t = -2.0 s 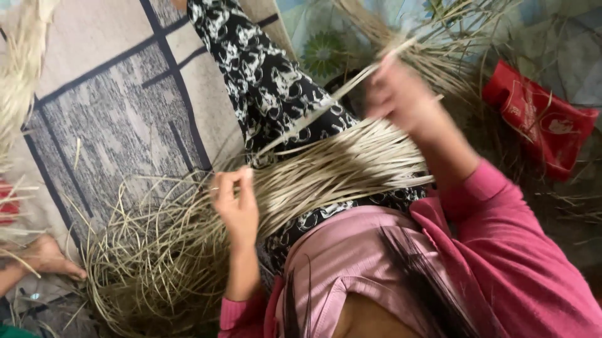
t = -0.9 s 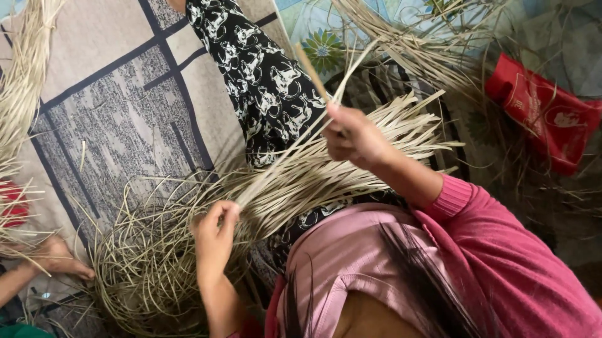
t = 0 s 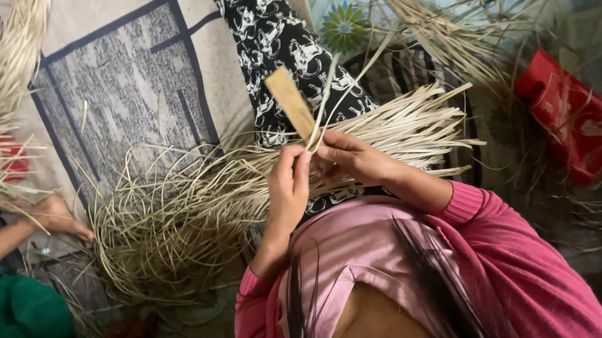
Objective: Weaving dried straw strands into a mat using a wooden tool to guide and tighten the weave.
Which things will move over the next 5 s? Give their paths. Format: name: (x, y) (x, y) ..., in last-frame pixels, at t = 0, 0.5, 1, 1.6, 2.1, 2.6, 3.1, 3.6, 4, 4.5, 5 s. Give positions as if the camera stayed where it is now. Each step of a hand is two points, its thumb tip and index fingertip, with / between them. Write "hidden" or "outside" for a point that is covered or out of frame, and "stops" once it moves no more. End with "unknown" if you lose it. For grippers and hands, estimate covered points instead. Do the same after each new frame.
flat wooden stick: (292, 103) (298, 111) (295, 112) outside (307, 98) (431, 11) (304, 102) (303, 112) (300, 120) (474, 24) (312, 111)
single dried straw strand: (320, 117) (346, 112) (370, 95) (382, 49) (331, 100) (316, 77) (323, 101) (331, 109) (328, 129) (342, 107) (336, 106)
left hand: (307, 155)/(310, 155) (315, 158)/(323, 153) (309, 158)/(312, 159) (294, 136)/(298, 136) (322, 136)/(329, 140) (288, 141)/(290, 140) (322, 139)/(325, 136) (320, 143)/(326, 144) (315, 150)/(322, 145) (248, 152)/(248, 149) (310, 125)/(316, 121)
right hand: (321, 151)/(314, 151) (317, 149)/(320, 156) (329, 129)/(342, 154) (462, 23)/(469, 52) (333, 126)/(339, 148) (434, 38)/(424, 69) (328, 127)/(331, 150) (325, 126)/(338, 158) (333, 132)/(342, 155) (473, 79)/(466, 71) (335, 138)/(334, 148)

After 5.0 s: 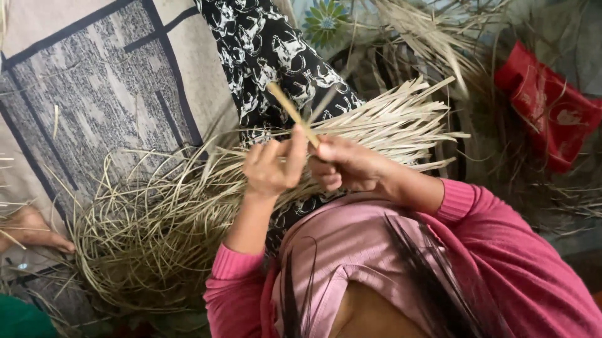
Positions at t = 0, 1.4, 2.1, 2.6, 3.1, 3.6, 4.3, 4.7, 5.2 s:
flat wooden stick: (293, 115) (290, 97) (277, 136) (384, 83) (563, 31) (303, 88) (296, 100) (293, 106) (282, 112)
single dried straw strand: (318, 109) (274, 130) (311, 155) (366, 128) (409, 87) (334, 103) (252, 146) (327, 105) (323, 134)
left hand: (293, 129)/(298, 125) (247, 174)/(228, 152) (305, 177)/(314, 176) (334, 162)/(334, 162) (261, 148)/(267, 149) (315, 141)/(320, 137) (244, 159)/(248, 160) (291, 147)/(305, 155) (305, 152)/(313, 169)
right hand: (318, 142)/(317, 151) (319, 141)/(317, 146) (306, 170)/(314, 179) (408, 111)/(417, 129) (569, 30)/(562, 69) (334, 123)/(334, 143) (537, 21)/(516, 46) (314, 139)/(312, 142) (309, 143)/(306, 158)

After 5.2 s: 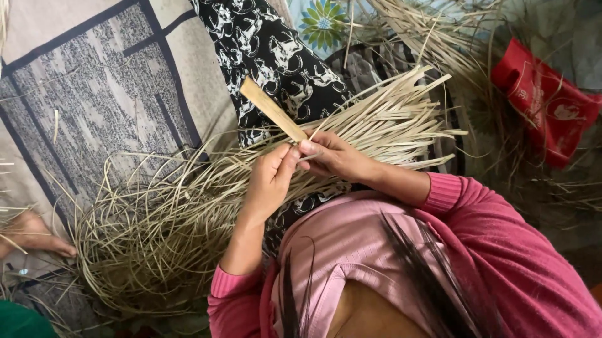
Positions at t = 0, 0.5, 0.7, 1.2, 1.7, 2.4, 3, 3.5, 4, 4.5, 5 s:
flat wooden stick: (274, 111) (401, 36) (325, 50) (271, 113) (277, 112) (272, 115) (302, 82) outside (255, 153) (242, 116) (244, 133)
single dried straw strand: (315, 131) (317, 110) (283, 130) (308, 134) (290, 150) (291, 149) (292, 131) (167, 136) (206, 110) (249, 122) (267, 140)
left hand: (298, 149)/(306, 166) (213, 153)/(219, 158) (189, 153)/(169, 147) (296, 163)/(296, 159) (291, 153)/(296, 158) (289, 152)/(297, 155) (247, 160)/(254, 158) (136, 191)/(136, 198) (202, 157)/(210, 164) (271, 162)/(265, 154) (276, 162)/(275, 166)
right hand: (302, 141)/(300, 155) (417, 56)/(423, 92) (352, 90)/(353, 115) (298, 148)/(303, 162) (294, 142)/(299, 157) (294, 142)/(305, 161) (346, 91)/(356, 115) (563, 12)/(553, 39) (286, 168)/(289, 178) (272, 146)/(281, 163) (280, 150)/(296, 170)

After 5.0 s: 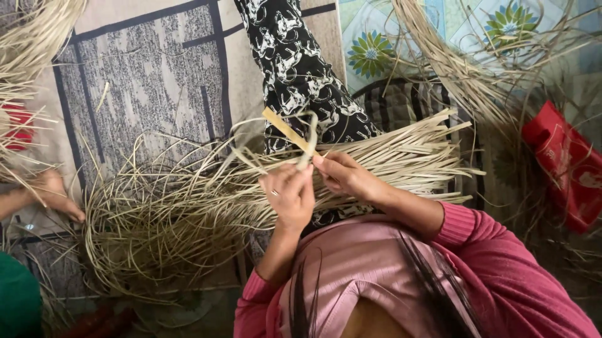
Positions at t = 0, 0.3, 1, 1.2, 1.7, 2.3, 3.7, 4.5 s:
flat wooden stick: (289, 131) (306, 118) (332, 117) (354, 80) (365, 82) (566, 49) (519, 36) (329, 106)
single dried straw strand: (309, 143) (307, 125) (236, 136) (259, 142) (286, 147) (171, 162) (362, 120) (338, 148)
left hand: (310, 165)/(309, 169) (301, 161)/(276, 172) (227, 169)/(206, 173) (259, 175)/(240, 177) (199, 174)/(185, 185) (159, 190)/(156, 191) (277, 166)/(263, 158) (328, 153)/(317, 145)
right hand: (319, 155)/(329, 177) (334, 139)/(343, 165) (352, 141)/(356, 158) (372, 115)/(370, 142) (396, 105)/(399, 138) (560, 70)/(534, 101) (482, 64)/(476, 79) (334, 133)/(328, 153)

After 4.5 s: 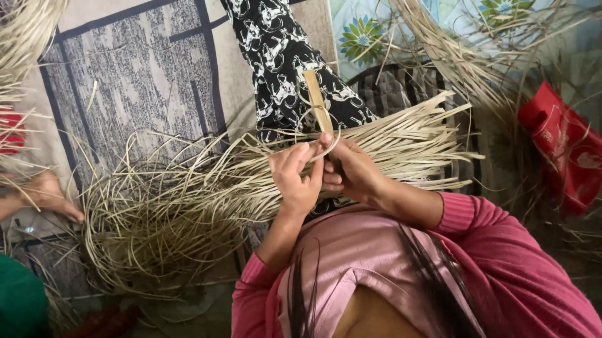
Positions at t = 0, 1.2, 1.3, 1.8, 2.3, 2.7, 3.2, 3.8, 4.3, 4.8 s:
flat wooden stick: (318, 103) (403, 50) (411, 51) (324, 114) (347, 86) (324, 107) (304, 110) (304, 117) (302, 125) (393, 59)
single dried straw strand: (329, 146) (365, 120) (372, 118) (331, 120) (329, 138) (332, 132) (325, 132) (330, 126) (339, 135) (330, 138)
left hand: (320, 151)/(308, 143) (337, 160)/(351, 154) (343, 157)/(355, 160) (320, 139)/(328, 131) (324, 155)/(325, 148) (327, 155)/(328, 149) (325, 152)/(327, 156) (326, 155)/(329, 157) (322, 159)/(324, 163) (262, 169)/(263, 168)
right hand: (325, 131)/(319, 152) (382, 100)/(380, 107) (385, 97)/(386, 104) (344, 144)/(339, 157) (357, 128)/(353, 144) (335, 145)/(332, 158) (333, 144)/(323, 144) (330, 145)/(334, 166) (337, 143)/(345, 167) (424, 89)/(424, 125)

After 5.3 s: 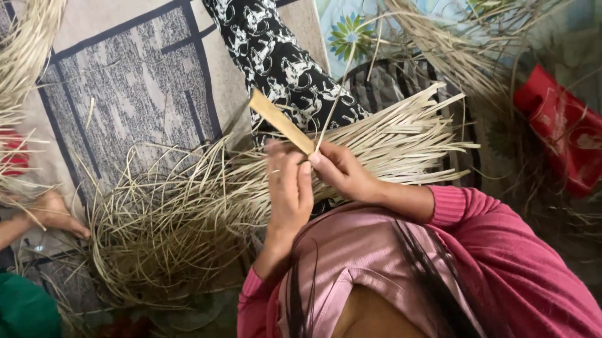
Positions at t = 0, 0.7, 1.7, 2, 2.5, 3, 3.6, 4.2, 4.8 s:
flat wooden stick: (282, 123) (307, 100) (295, 105) (292, 120) (496, 11) (386, 42) (350, 57) (335, 65) (324, 79)
single dried straw strand: (326, 127) (310, 147) (356, 92) (340, 104) (219, 141) (260, 117) (181, 173) (308, 184) (297, 145)
left hand: (306, 162)/(307, 152) (276, 168)/(281, 172) (264, 160)/(262, 151) (312, 166)/(316, 169) (135, 208)/(123, 208) (255, 122)/(247, 105) (164, 126)/(159, 112) (190, 134)/(188, 118) (249, 133)/(242, 136)
right hand: (311, 159)/(311, 170) (342, 121)/(354, 146) (326, 147)/(325, 152) (327, 148)/(331, 162) (495, 39)/(484, 77) (361, 103)/(374, 101) (333, 125)/(347, 120) (328, 122)/(339, 125) (323, 129)/(333, 132)

